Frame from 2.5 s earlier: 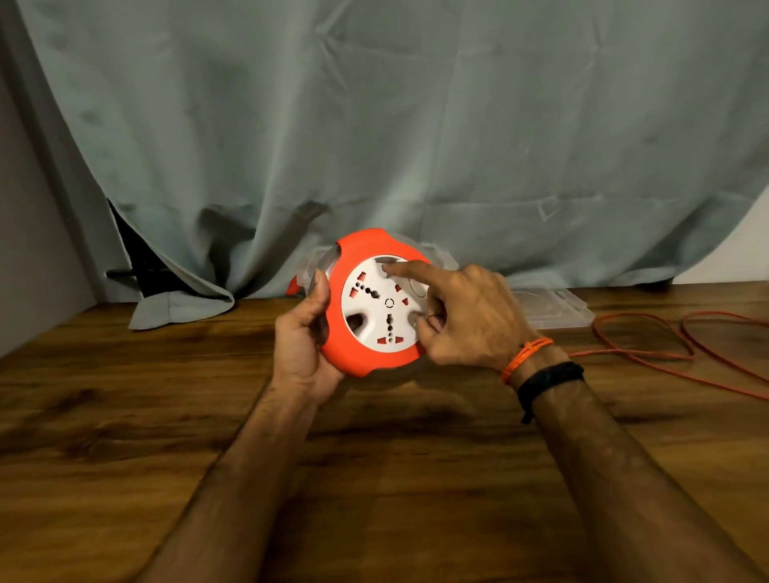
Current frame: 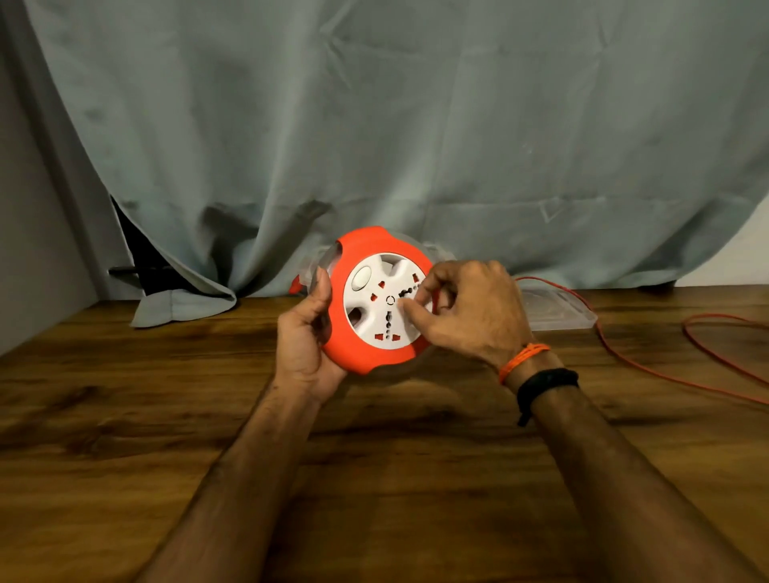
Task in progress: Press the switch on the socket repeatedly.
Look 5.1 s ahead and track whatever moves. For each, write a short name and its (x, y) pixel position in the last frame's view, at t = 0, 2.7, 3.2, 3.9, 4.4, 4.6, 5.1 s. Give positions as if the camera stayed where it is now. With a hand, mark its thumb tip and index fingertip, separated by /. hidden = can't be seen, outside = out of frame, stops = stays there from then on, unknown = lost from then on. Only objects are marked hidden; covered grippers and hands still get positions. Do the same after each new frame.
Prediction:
left hand: (329, 271)/(366, 267) (331, 271)/(370, 268) (334, 269)/(365, 273) (340, 269)/(370, 265) (334, 271)/(377, 268) (335, 272)/(377, 270) (346, 275)/(373, 271)
right hand: (404, 301)/(428, 305) (405, 301)/(427, 297) (415, 320)/(390, 262) (367, 312)/(424, 314) (408, 319)/(408, 295) (418, 320)/(393, 265) (412, 334)/(409, 279)

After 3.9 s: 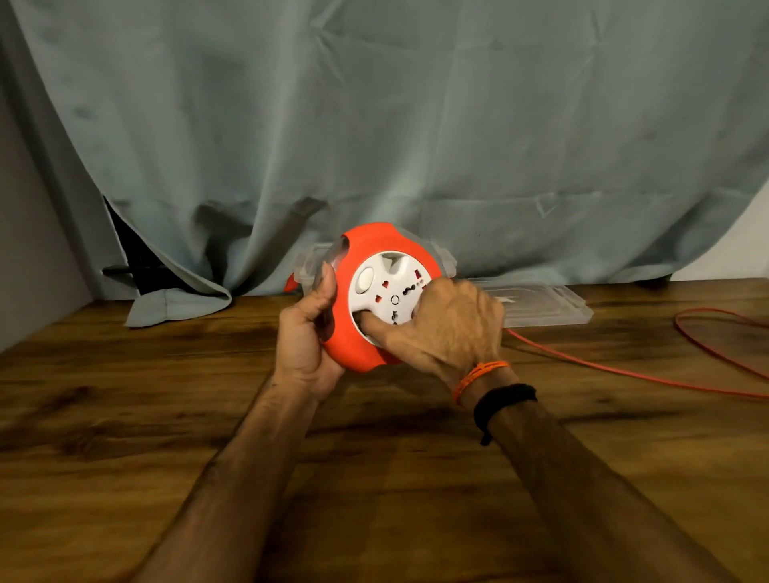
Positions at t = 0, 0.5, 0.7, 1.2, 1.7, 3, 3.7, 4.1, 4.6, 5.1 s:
right hand: (362, 308)/(419, 310) (403, 315)/(403, 291) (413, 315)/(387, 261) (407, 329)/(404, 275) (352, 309)/(418, 317) (361, 313)/(423, 312) (416, 308)/(399, 254) (420, 315)/(390, 265) (361, 310)/(419, 314) (403, 313)/(410, 281)

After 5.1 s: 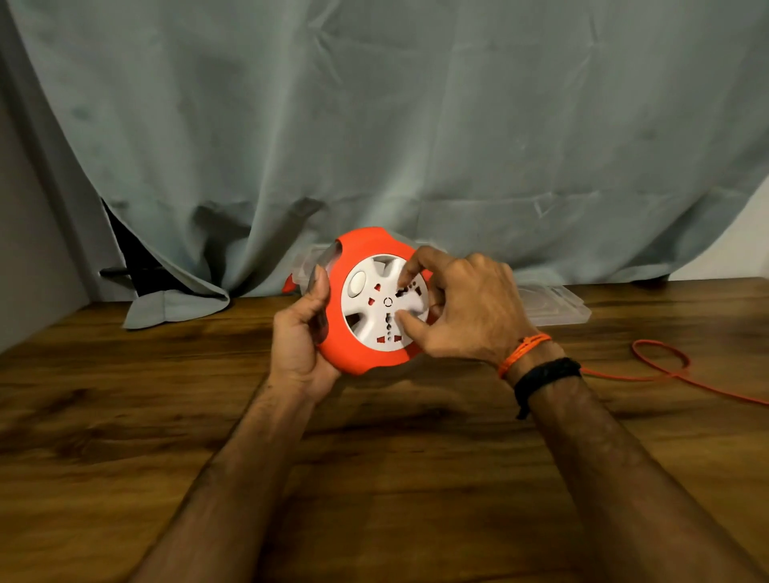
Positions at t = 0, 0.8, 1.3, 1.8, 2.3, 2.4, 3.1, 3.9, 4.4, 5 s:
orange and white extension cord reel: (379, 302) (386, 300) (373, 295) (378, 301) (380, 300) (382, 298) (375, 301) (376, 299) (369, 296) (357, 287)
left hand: (328, 271)/(370, 267) (333, 270)/(366, 263) (317, 264)/(358, 259) (326, 270)/(365, 266) (333, 266)/(366, 265) (330, 263)/(362, 261) (322, 268)/(368, 266) (322, 267)/(369, 263) (307, 265)/(347, 257) (284, 261)/(328, 259)
right hand: (401, 314)/(407, 283) (378, 328)/(416, 295) (365, 310)/(410, 313) (413, 311)/(389, 260) (384, 327)/(407, 282) (359, 316)/(415, 307) (422, 314)/(397, 270) (361, 328)/(408, 293) (447, 281)/(451, 278) (432, 301)/(435, 304)

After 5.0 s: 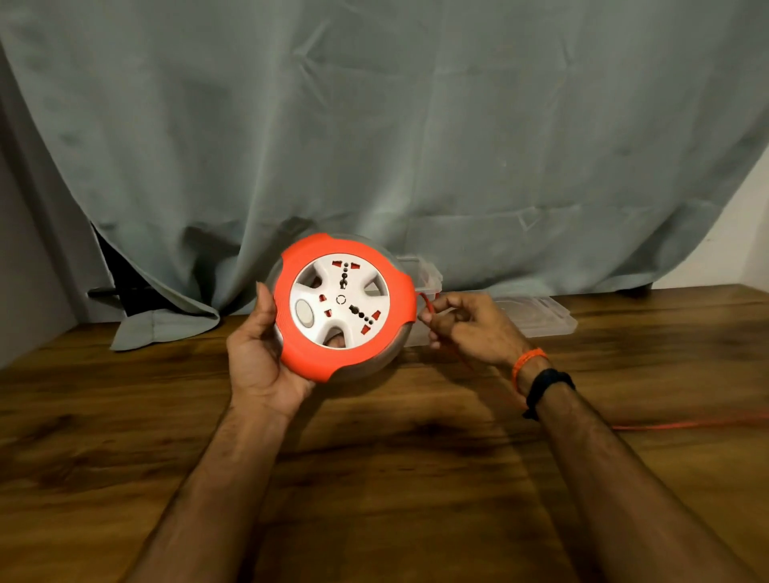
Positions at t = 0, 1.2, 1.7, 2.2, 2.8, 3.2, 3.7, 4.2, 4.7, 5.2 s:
orange and white extension cord reel: (344, 307) (354, 323) (356, 328) (360, 329) (367, 329) (371, 331) (370, 334) (381, 332) (367, 326) (369, 328)
left hand: (271, 282)/(315, 281) (303, 287)/(343, 282) (312, 293)/(359, 293) (320, 292)/(358, 293) (333, 293)/(355, 288) (337, 289)/(353, 288) (328, 299)/(363, 294) (343, 293)/(358, 288) (322, 293)/(363, 287) (325, 292)/(362, 291)
right hand: (420, 317)/(423, 320) (388, 317)/(385, 277) (395, 353)/(354, 322) (358, 353)/(353, 297) (364, 347)/(380, 313) (377, 338)/(390, 367) (368, 360)/(355, 301) (368, 313)/(391, 328) (374, 321)/(400, 303) (364, 352)/(357, 293)

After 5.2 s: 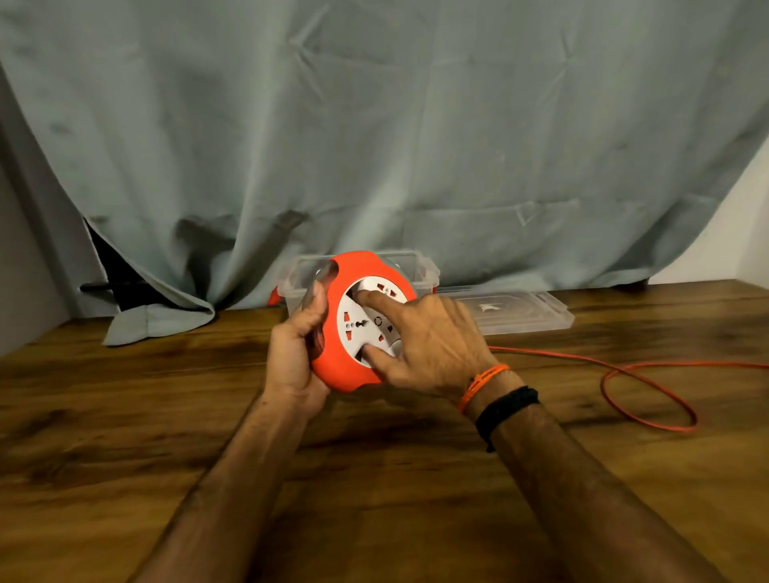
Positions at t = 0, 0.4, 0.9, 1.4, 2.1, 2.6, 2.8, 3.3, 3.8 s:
orange and white extension cord reel: (365, 321) (372, 324) (366, 320) (349, 315) (340, 310) stops
left hand: (320, 285)/(358, 284) (344, 281)/(353, 275) (343, 297)/(348, 273) (303, 290)/(324, 279) (288, 288)/(314, 277) (285, 286)/(313, 278) (282, 286)/(312, 280) (286, 285)/(313, 281) (293, 288)/(319, 281)
right hand: (360, 345)/(353, 286) (363, 337)/(380, 292) (351, 327)/(374, 281) (428, 315)/(423, 274) (411, 321)/(403, 313) (419, 312)/(412, 309) (417, 308)/(414, 302) (413, 316)/(410, 307) (410, 319)/(421, 306)

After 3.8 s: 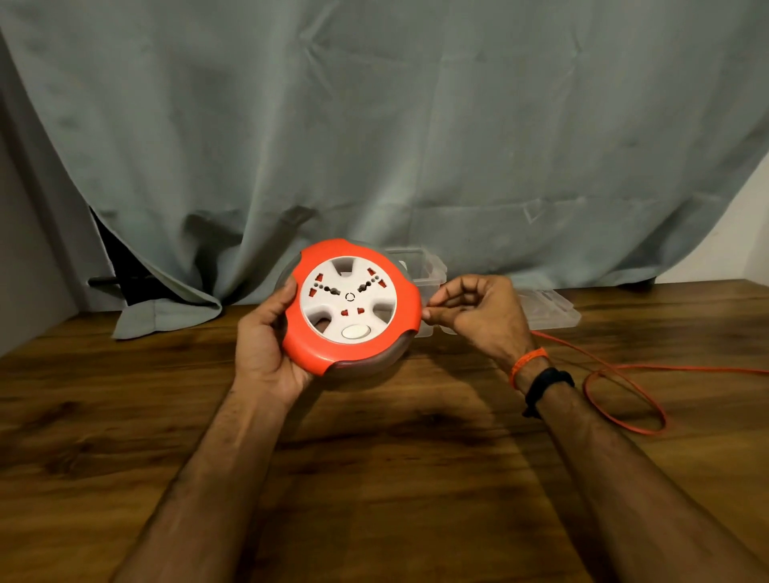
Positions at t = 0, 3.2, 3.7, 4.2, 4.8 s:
orange and white extension cord reel: (352, 307) hidden (393, 320) (389, 322) (379, 311)

